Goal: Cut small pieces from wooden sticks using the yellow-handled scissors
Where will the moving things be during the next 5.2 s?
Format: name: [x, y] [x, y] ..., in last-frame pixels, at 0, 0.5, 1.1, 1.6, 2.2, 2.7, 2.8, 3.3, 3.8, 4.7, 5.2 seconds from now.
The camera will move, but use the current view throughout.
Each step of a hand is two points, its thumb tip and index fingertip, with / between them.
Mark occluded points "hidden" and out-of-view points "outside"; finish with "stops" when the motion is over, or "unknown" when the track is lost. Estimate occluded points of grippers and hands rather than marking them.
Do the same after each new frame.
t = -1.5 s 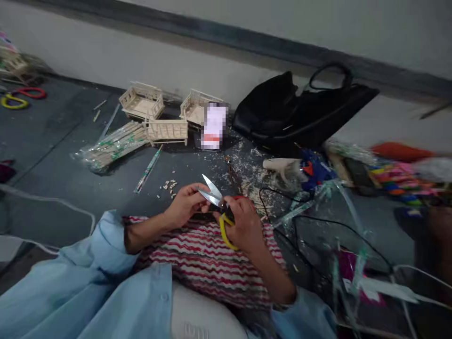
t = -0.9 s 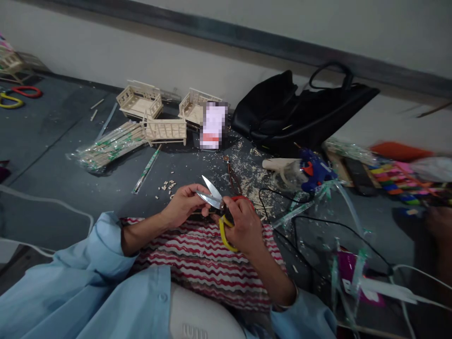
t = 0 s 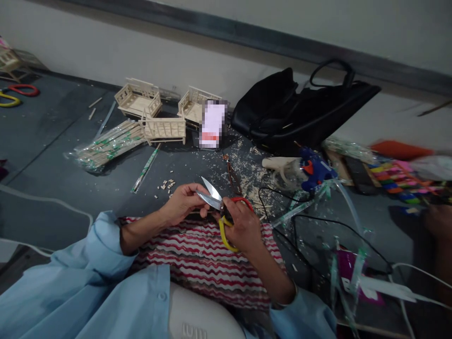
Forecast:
right hand: [217, 212]/[221, 197] [220, 210]/[223, 196] [221, 209]/[222, 196] [219, 211]/[222, 197] [219, 209]/[223, 195] [220, 209]/[223, 196] [220, 209]/[223, 196] [221, 209]/[224, 196] [222, 209]/[225, 196] [225, 211]/[223, 195] [227, 211]/[223, 194]

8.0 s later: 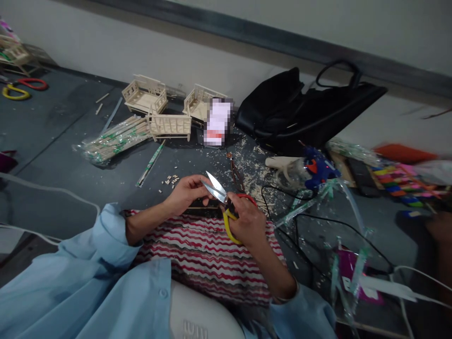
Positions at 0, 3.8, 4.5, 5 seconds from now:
scissors with yellow and red handles: [227, 201] [250, 197] [252, 195] [217, 195]
small wooden stick piece: [208, 187] [209, 182] [202, 177] [201, 180]
left hand: [213, 190]/[212, 188] [211, 186]/[214, 183] [202, 175]/[201, 174] [205, 179]/[202, 178]
right hand: [227, 206]/[226, 193] [261, 214]/[264, 202] [257, 212]/[261, 195] [222, 210]/[215, 189]

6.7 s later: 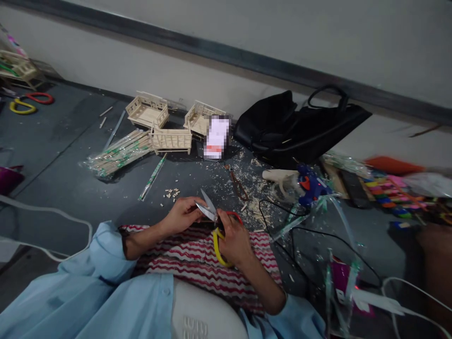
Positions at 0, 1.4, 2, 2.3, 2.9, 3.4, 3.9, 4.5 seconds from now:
right hand: [221, 231]/[216, 209] [225, 227]/[224, 224] [228, 220]/[229, 217] [228, 219]/[229, 215] [227, 222]/[227, 220] [227, 220]/[228, 218] [226, 219]/[228, 217] [227, 221]/[227, 221]

